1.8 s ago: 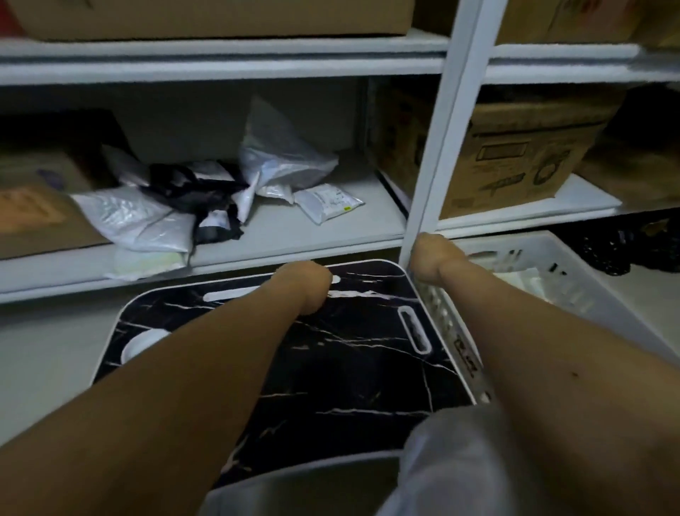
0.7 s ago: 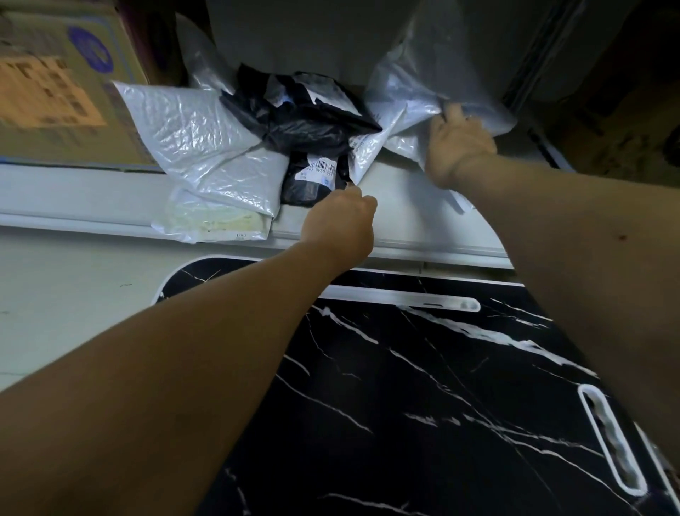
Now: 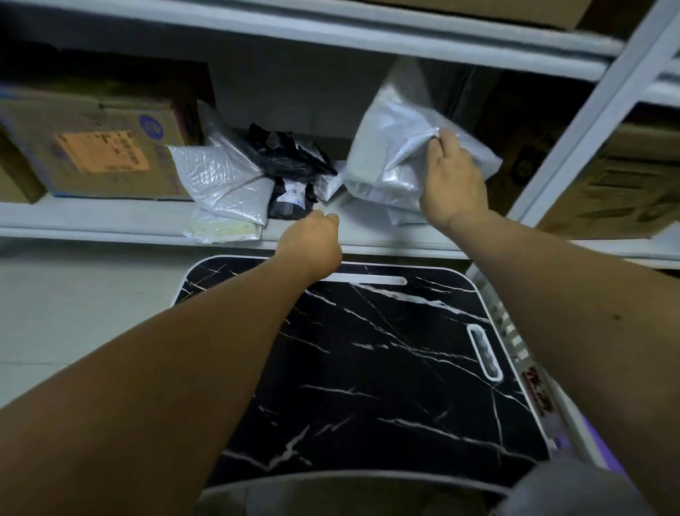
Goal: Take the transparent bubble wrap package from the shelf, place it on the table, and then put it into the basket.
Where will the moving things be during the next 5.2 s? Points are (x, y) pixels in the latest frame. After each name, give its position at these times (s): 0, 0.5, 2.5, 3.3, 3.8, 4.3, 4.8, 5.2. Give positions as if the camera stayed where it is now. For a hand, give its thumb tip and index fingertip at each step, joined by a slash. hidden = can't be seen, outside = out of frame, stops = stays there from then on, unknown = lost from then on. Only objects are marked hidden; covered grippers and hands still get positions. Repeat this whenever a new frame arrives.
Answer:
large translucent bubble wrap package: (406, 147) (360, 246) (305, 322) (318, 284) (324, 345) (332, 334) stops
left hand: (330, 238)/(330, 222) (302, 291)/(291, 267) (232, 335)/(173, 302) (306, 329)/(286, 316) (297, 387)/(265, 367) (343, 330)/(335, 285) (335, 302)/(315, 282) (339, 308)/(319, 283)
right hand: (435, 185)/(436, 143) (403, 327)/(392, 297) (400, 334)/(418, 306) (326, 328)/(370, 311) (325, 423)/(353, 375) (329, 308)/(327, 280) (344, 313)/(358, 289) (345, 311)/(361, 292)

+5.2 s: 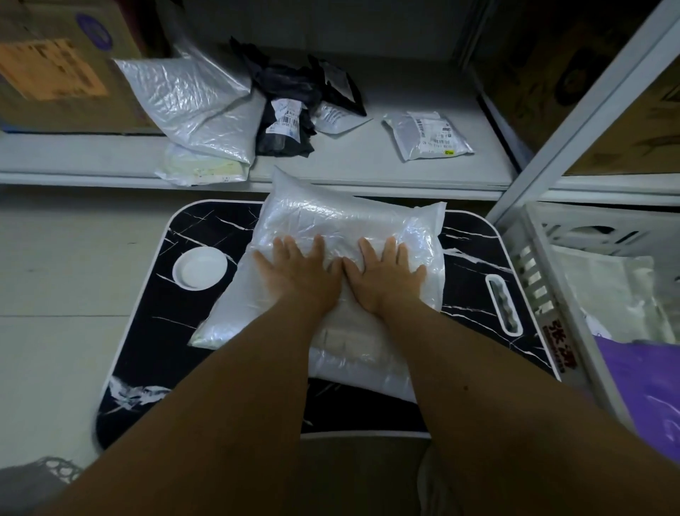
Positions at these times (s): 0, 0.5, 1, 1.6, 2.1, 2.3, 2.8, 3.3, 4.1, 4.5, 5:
large translucent bubble wrap package: (335, 285) (338, 291) (341, 288) (340, 296) (345, 311) (339, 311) (338, 298) (334, 300) (332, 294) (336, 301) (335, 312)
left hand: (339, 255)/(317, 228) (330, 231)/(316, 232) (338, 233)/(325, 215) (301, 261)/(303, 252) (335, 338)/(314, 296) (328, 340)/(307, 299) (329, 300)/(311, 293) (326, 290)/(320, 266) (321, 252)/(281, 231) (299, 268)/(275, 247) (325, 342)/(301, 303)
right hand: (346, 258)/(364, 237) (355, 239)/(366, 237) (342, 239)/(351, 218) (374, 255)/(384, 239) (346, 337)/(374, 304) (341, 341)/(368, 306) (347, 301)/(352, 287) (337, 289)/(338, 275) (331, 260)/(360, 235) (367, 259)/(373, 249) (340, 331)/(364, 300)

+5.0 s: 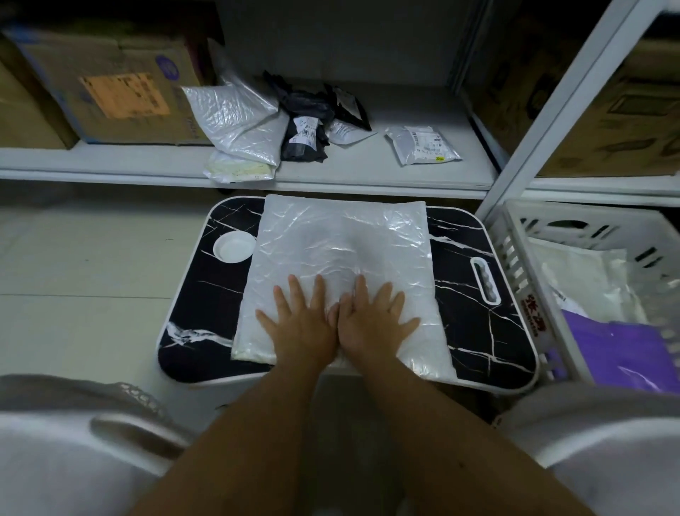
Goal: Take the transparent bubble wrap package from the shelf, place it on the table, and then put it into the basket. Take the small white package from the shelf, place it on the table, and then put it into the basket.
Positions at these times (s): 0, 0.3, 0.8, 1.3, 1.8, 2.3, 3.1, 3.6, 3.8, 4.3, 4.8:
large translucent bubble wrap package: (342, 279) (343, 283) (342, 285) (344, 293) (448, 242) outside (644, 300) (614, 299) (609, 302) (639, 295) (639, 295)
left hand: (334, 301)/(315, 272) (338, 309)/(318, 279) (273, 297)/(255, 275) (272, 297)/(262, 286) (371, 242)/(366, 238) (612, 281)/(604, 294) (580, 337)/(570, 294) (559, 352)/(545, 320) (555, 346)/(542, 321) (585, 304)/(573, 299) (469, 234)/(463, 232)
right hand: (346, 293)/(366, 272) (348, 307)/(365, 282) (387, 299)/(403, 281) (413, 302)/(422, 292) (506, 234)/(514, 210) outside (588, 296)/(615, 291) (536, 320)/(574, 309) (533, 324)/(570, 311) (589, 300)/(592, 302) (516, 213)/(515, 201)

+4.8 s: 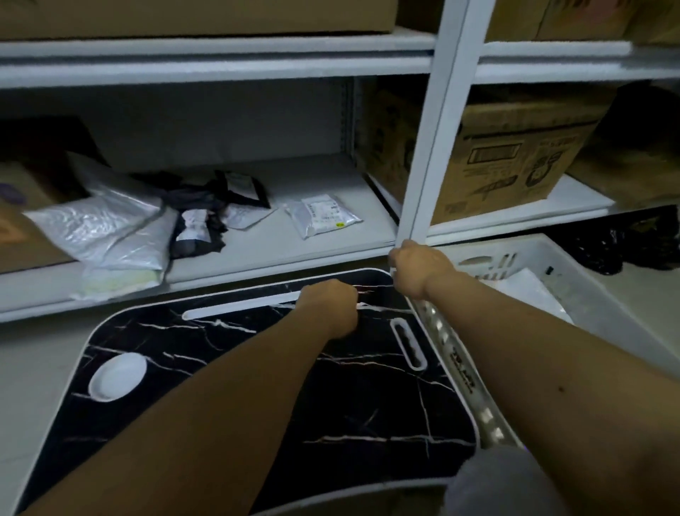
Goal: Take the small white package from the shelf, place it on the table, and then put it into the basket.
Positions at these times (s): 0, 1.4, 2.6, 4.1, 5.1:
small white labeled package: (322, 215) (276, 343) (271, 347) (275, 353) (450, 274)
left hand: (353, 306)/(350, 302) (233, 393)/(225, 379) (257, 376)/(250, 349) (242, 380)/(229, 354) (430, 300)/(433, 278)
right hand: (394, 271)/(392, 258) (244, 433)/(239, 413) (262, 370)/(261, 346) (293, 348)/(316, 338) (514, 277)/(514, 273)

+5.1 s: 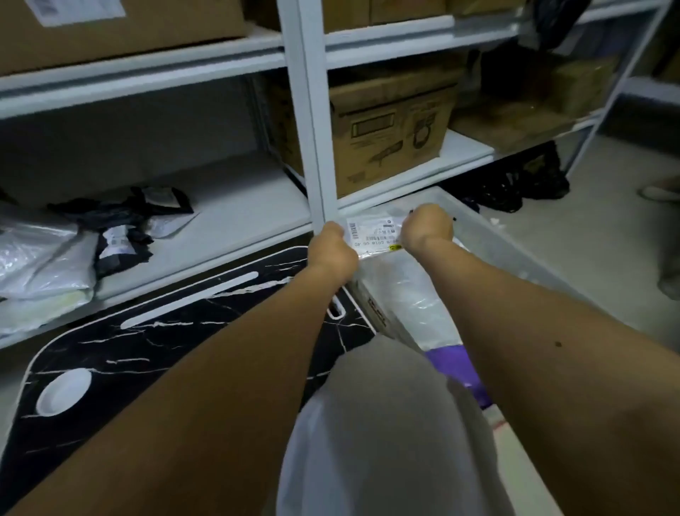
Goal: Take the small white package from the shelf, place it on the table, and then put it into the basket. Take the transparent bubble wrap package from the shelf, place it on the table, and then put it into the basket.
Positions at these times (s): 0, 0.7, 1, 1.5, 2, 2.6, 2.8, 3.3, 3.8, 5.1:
small white labeled package: (375, 235) (504, 324) (502, 341) (514, 358) (513, 352) hidden hidden hidden hidden hidden
medium translucent bubble wrap package: (40, 255) (40, 255) (40, 255) (40, 255) (40, 255) (40, 255) (40, 255) (40, 255) (40, 255) (197, 347)
left hand: (340, 250)/(344, 234) (493, 319)/(497, 317) (480, 333)/(481, 332) (455, 335)/(454, 335) (454, 332)/(450, 327) (338, 263)/(343, 263) (237, 280)/(239, 274) (75, 338)/(85, 337) (95, 339)/(103, 338) (122, 407)/(132, 408)
right hand: (412, 224)/(414, 222) (534, 324)/(543, 327) (546, 324)/(558, 326) (472, 333)/(489, 323) (475, 328)/(489, 328) (386, 250)/(387, 253) (295, 253)/(295, 254) (111, 303)/(104, 285) (87, 300)/(94, 284) (252, 361)/(262, 354)

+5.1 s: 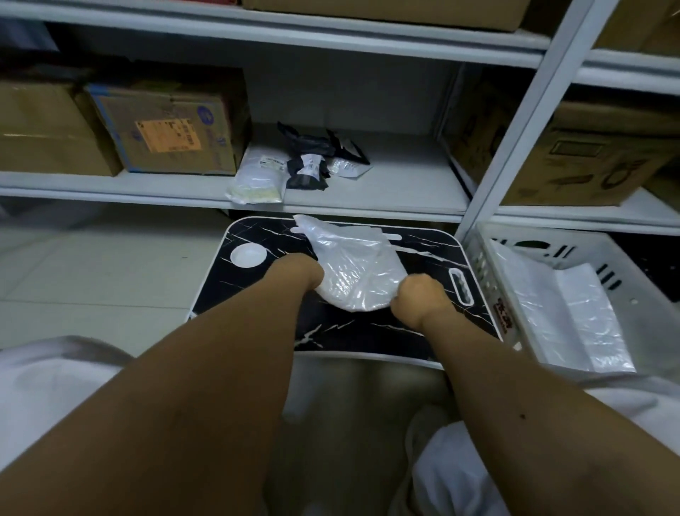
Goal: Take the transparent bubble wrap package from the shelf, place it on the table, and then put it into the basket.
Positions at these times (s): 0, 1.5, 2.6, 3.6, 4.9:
medium translucent bubble wrap package: (354, 266) (344, 303) (346, 320) (342, 311) (342, 310)
left hand: (310, 278)/(307, 284) (347, 268)/(334, 256) (348, 295)/(339, 268) (343, 267)/(332, 250) (332, 300)/(302, 279)
right hand: (402, 295)/(406, 294) (348, 272)/(358, 260) (353, 301)/(364, 275) (349, 266)/(355, 251) (364, 302)/(385, 282)

